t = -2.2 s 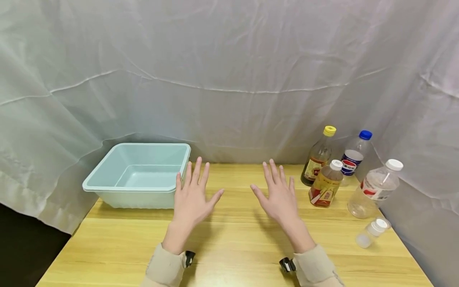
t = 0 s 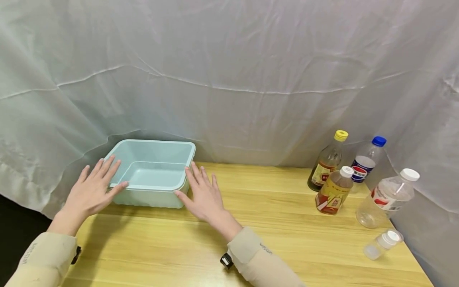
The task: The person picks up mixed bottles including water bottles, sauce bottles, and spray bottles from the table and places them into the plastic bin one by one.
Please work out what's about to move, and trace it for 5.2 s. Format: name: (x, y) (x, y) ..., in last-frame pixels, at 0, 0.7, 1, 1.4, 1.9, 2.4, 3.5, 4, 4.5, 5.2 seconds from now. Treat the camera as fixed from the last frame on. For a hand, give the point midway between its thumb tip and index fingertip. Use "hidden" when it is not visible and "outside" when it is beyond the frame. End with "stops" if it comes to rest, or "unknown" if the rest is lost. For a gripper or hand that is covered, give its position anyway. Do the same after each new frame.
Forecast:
light blue plastic bin: (148, 173) (148, 173) (148, 174) (154, 174) (164, 175) (180, 177) (223, 183) (242, 184) (248, 184) (247, 184)
left hand: (124, 172) (108, 171) (108, 173) (114, 173) (124, 173) (140, 175) (188, 181) (209, 182) (214, 181) (214, 182)

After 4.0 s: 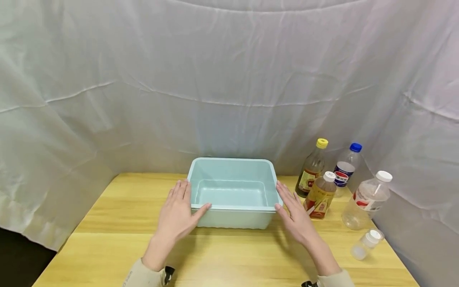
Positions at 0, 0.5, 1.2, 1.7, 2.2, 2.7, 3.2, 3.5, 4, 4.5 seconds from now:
small clear bottle with white cap: (366, 245) (366, 245) (366, 245) (366, 245) (366, 245) (367, 245) (363, 243) (352, 233) (331, 207) (307, 182)
right hand: (278, 194) (285, 194) (328, 193) (370, 209) (372, 224) (373, 232) (371, 231) (364, 222) (345, 197) (319, 173)

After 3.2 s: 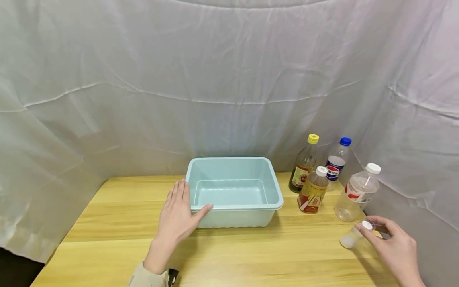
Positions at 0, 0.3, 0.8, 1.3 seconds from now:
small clear bottle with white cap: (356, 234) (346, 225) (325, 201) (300, 178)
right hand: (363, 222) (356, 214) (338, 191) (312, 168)

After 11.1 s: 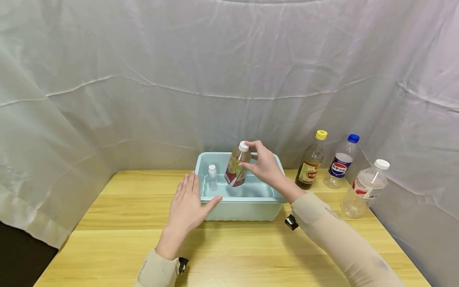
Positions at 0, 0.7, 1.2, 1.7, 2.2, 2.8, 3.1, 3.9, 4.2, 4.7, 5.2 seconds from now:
bottle with yellow and red label and white cap: (238, 165) (231, 174) stops
right hand: (244, 155) (236, 162) (230, 163) (230, 159) (245, 147) (279, 134) (299, 132) (325, 139) (322, 141) stops

